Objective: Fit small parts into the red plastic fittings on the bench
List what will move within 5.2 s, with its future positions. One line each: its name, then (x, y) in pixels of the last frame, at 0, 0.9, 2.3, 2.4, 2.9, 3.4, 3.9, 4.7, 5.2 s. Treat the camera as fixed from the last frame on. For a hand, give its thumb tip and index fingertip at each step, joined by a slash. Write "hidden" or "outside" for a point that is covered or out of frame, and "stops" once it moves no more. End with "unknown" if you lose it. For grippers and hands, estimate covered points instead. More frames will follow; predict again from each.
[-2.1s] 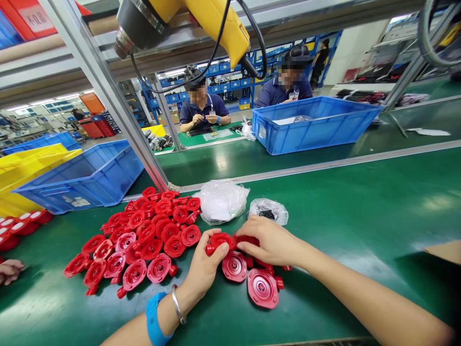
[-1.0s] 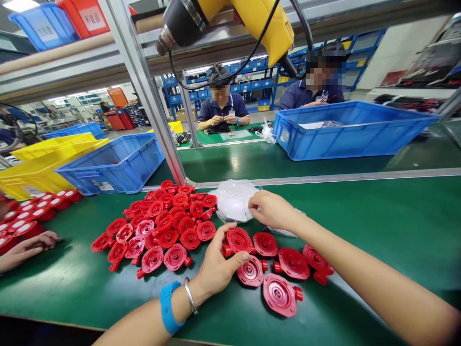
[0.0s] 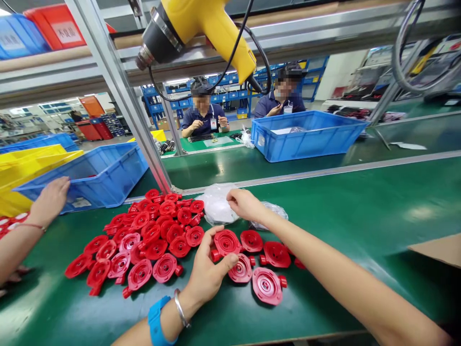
red plastic fitting: (226, 244) (226, 251) (225, 251) (225, 251) (225, 242) (226, 243) (230, 251) stops
left hand: (236, 254)/(223, 230) (247, 282)/(225, 232) (244, 271)/(223, 230) (244, 272)/(223, 230) (231, 253)/(221, 223) (230, 254)/(223, 226) (245, 273)/(227, 230) (249, 281)/(227, 232) (247, 280)/(226, 232)
right hand: (230, 203)/(229, 203) (236, 247)/(232, 250) (237, 252)/(237, 265) (236, 252)/(242, 270) (273, 212)/(275, 219) (269, 214)/(269, 221) (242, 242)/(232, 239) (237, 244)/(230, 245) (236, 249)/(233, 253)

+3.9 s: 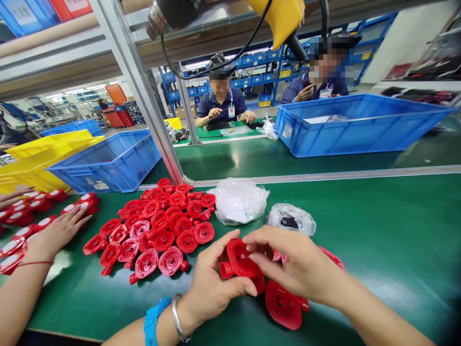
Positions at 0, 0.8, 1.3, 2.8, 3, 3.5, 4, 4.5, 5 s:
red plastic fitting: (242, 260) (242, 263) (238, 261) (236, 255) (237, 256) (241, 251) (234, 249) (230, 255) (161, 206)
left hand: (259, 292)/(240, 234) (262, 299)/(240, 236) (260, 298)/(238, 236) (253, 277)/(238, 236) (257, 286)/(238, 238) (241, 267)/(240, 233) (235, 259)/(240, 235) (240, 267)/(240, 240) (172, 209)/(160, 198)
right hand: (257, 252)/(246, 248) (250, 254)/(242, 254) (249, 260)/(245, 263) (256, 260)/(241, 264) (257, 261)/(247, 274) (260, 237)/(248, 246) (246, 266)/(236, 249) (240, 258)/(231, 254) (287, 208)/(284, 213)

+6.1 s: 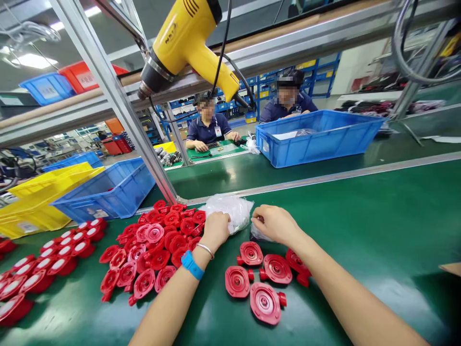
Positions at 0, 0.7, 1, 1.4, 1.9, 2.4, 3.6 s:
red plastic fitting: (251, 253) (251, 253) (251, 253) (251, 253) (251, 253) (251, 253) (222, 243)
left hand: (232, 224)/(228, 222) (227, 222)/(229, 215) (237, 220)/(230, 215) (235, 228)/(233, 224) (208, 283)/(210, 285) (217, 260)/(219, 262) (230, 256)/(229, 230)
right hand: (256, 217)/(255, 221) (240, 225)/(234, 223) (236, 222)/(232, 222) (246, 215)/(244, 218) (248, 215)/(248, 217) (254, 212)/(255, 214) (233, 239)/(229, 241)

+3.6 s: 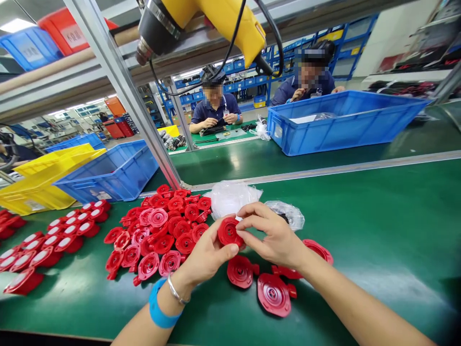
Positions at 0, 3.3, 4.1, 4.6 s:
red plastic fitting: (230, 233) (250, 246) (247, 246) (245, 242)
left hand: (241, 248)/(238, 220) (248, 256)/(251, 234) (248, 250)/(246, 243) (244, 244)/(244, 237)
right hand: (244, 230)/(239, 232) (373, 344)/outside (245, 246)/(247, 241) (248, 227)/(250, 228)

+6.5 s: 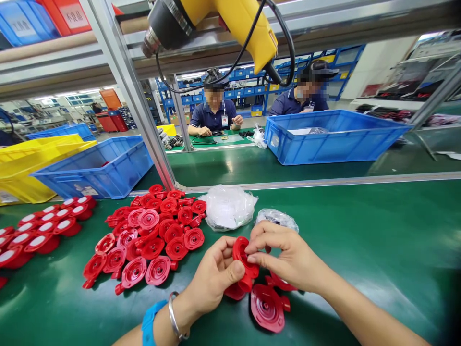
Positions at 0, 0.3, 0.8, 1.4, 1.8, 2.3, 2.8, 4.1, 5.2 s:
red plastic fitting: (245, 258) (245, 257) (244, 257) (241, 252) (238, 249) (239, 254) (244, 251) (241, 253) (198, 261)
left hand: (246, 265)/(246, 250) (248, 268)/(245, 248) (246, 263)/(244, 251) (240, 256)/(241, 251) (234, 249)/(238, 245) (238, 254)/(239, 253) (231, 242)/(243, 246) (244, 266)/(236, 246) (198, 246)/(203, 234)
right hand: (248, 256)/(247, 258) (252, 255)/(248, 258) (258, 252)/(247, 254) (261, 258)/(241, 257) (260, 252)/(241, 245) (262, 264)/(243, 264) (262, 250)/(245, 249) (260, 262)/(245, 260) (274, 210)/(269, 211)

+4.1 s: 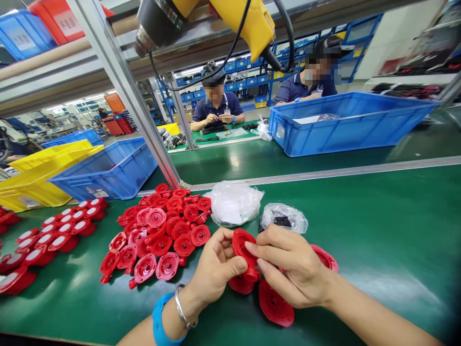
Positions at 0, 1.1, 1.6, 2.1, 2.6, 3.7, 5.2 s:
red plastic fitting: (244, 250) (204, 258) (195, 257) stops
red plastic fitting: (241, 283) (241, 283) (241, 279) (236, 256) (235, 249) (242, 257) (244, 253)
left hand: (248, 263)/(241, 242) (204, 242)/(209, 231) (247, 299)/(252, 264) (254, 278)/(243, 235) (252, 268)/(237, 230) (254, 268)/(244, 235) (252, 267)/(243, 232)
right hand: (265, 258)/(250, 256) (280, 205)/(275, 206) (233, 212)/(235, 210) (240, 205)/(235, 204) (249, 207)/(248, 208) (249, 252)/(245, 254) (262, 240)/(259, 249)

